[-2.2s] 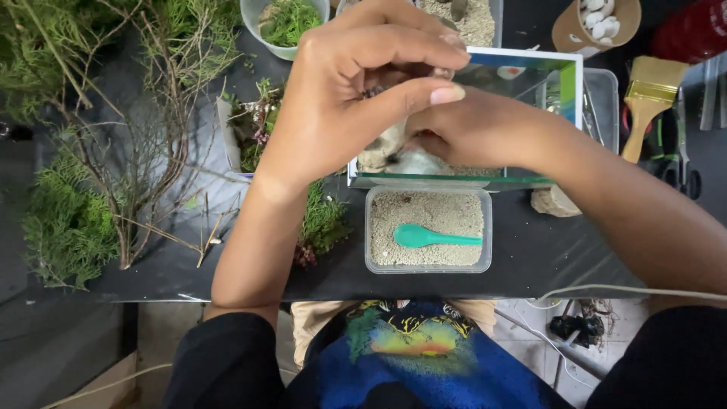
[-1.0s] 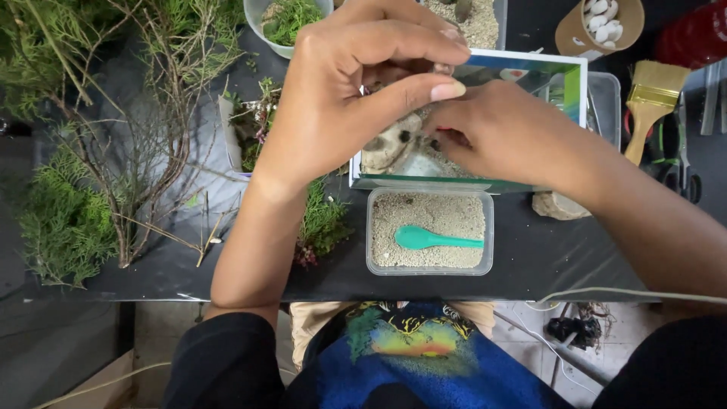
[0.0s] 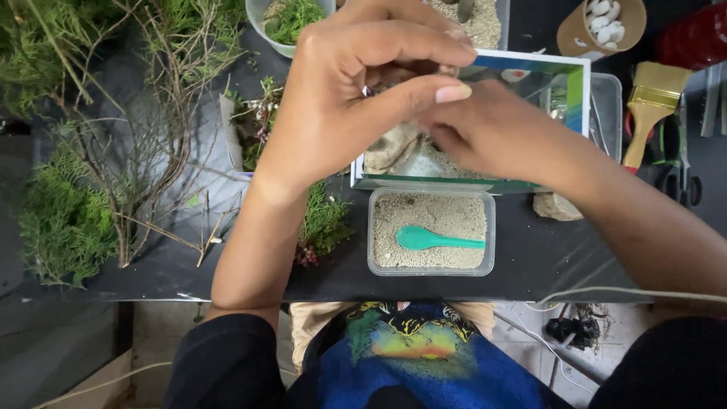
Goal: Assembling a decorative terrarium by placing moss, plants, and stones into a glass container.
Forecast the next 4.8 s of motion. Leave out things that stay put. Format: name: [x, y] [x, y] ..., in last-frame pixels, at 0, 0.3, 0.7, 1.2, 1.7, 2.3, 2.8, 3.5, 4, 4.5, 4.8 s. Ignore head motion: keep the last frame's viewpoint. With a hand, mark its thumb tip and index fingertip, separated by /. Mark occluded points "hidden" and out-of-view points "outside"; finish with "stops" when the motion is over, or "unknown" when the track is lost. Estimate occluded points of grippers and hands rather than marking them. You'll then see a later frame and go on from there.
small red-handled brush: hidden hidden [400, 130] [415, 125] [424, 121] [425, 125] [427, 122] hidden hidden hidden hidden
right hand: [428, 133]/[411, 127] [414, 135]/[398, 135] [401, 133]/[393, 134] [421, 131]/[401, 123] [430, 128]/[410, 120] [430, 131]/[413, 124] [429, 131]/[418, 128] [428, 133]/[407, 125] [429, 117]/[424, 122] [426, 125]/[411, 121] [429, 131]/[416, 125]

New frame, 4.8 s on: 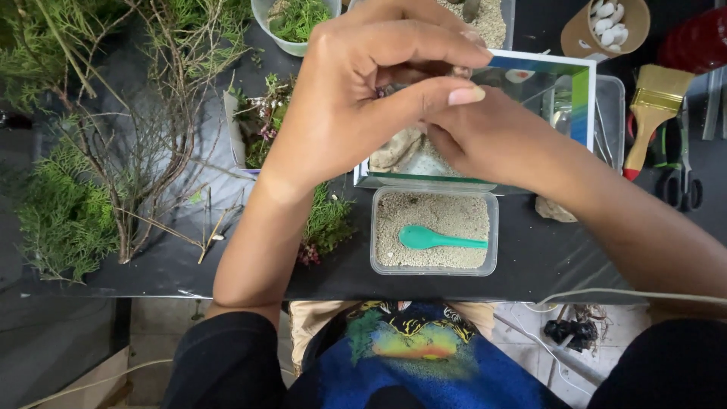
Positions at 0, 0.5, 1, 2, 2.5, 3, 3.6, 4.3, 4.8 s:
right hand: [434, 131]/[421, 125] [436, 130]/[431, 126] [434, 132]/[423, 125] [440, 140]/[437, 143] [431, 145]/[413, 146] [422, 153]/[399, 161] [425, 151]/[407, 158] [429, 153]/[405, 159] [417, 141]/[405, 137]

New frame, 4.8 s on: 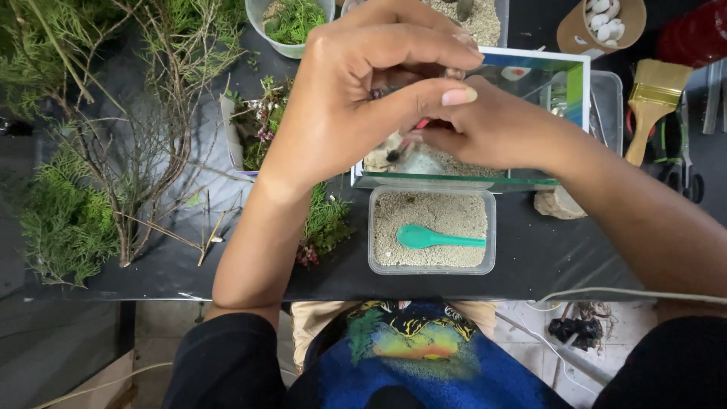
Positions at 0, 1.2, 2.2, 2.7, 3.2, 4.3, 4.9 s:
small red-handled brush: [418, 127] [662, 112] [599, 121] stops
small brown pebbles: [453, 74] [456, 85] [429, 93] hidden hidden hidden [453, 75]
left hand: [467, 88]/[476, 60] [461, 93]/[474, 74] [446, 102]/[458, 87] [441, 112]/[453, 95] [438, 112]/[452, 90] [433, 104]/[445, 83] [443, 75]/[429, 56]
right hand: [413, 140]/[401, 137] [655, 142]/[661, 139] [446, 155]/[433, 156] [402, 148]/[414, 161] [412, 147]/[429, 156] [439, 140]/[428, 150] [455, 94]/[459, 53]

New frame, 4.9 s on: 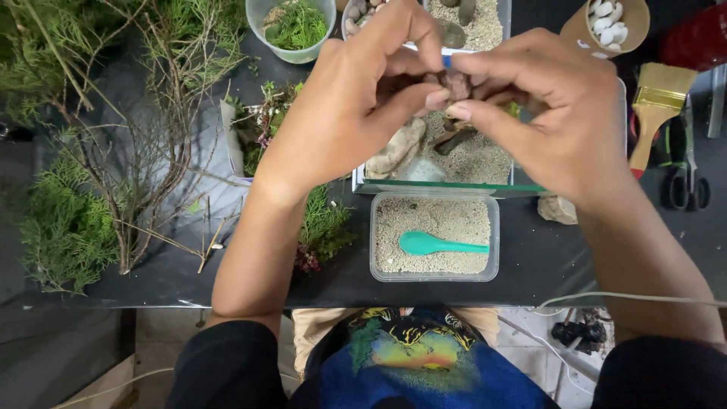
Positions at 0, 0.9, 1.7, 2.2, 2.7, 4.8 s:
small brown pebbles: [453, 85] [412, 61] [415, 65] [418, 68] [421, 81] hidden
left hand: [443, 86]/[429, 68] [419, 67]/[418, 46] [421, 68]/[416, 57] [427, 69]/[418, 60] [439, 88]/[422, 70] [444, 77]/[428, 67]
right hand: [456, 103]/[459, 62] [408, 150]/[426, 152] [396, 137]/[399, 143] [388, 111]/[396, 133] [385, 106]/[371, 115] [457, 144]/[471, 129]

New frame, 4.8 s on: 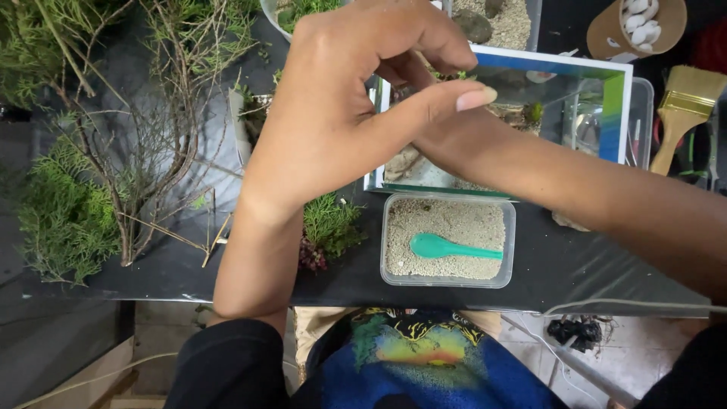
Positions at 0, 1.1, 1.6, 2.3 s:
left hand: [500, 78]/[480, 65] [485, 85]/[465, 76] [480, 85]/[461, 82] [423, 116]/[426, 134]
right hand: [468, 137]/[484, 122] [448, 34]/[448, 15] [420, 124]/[430, 140] [555, 179]/[546, 182]

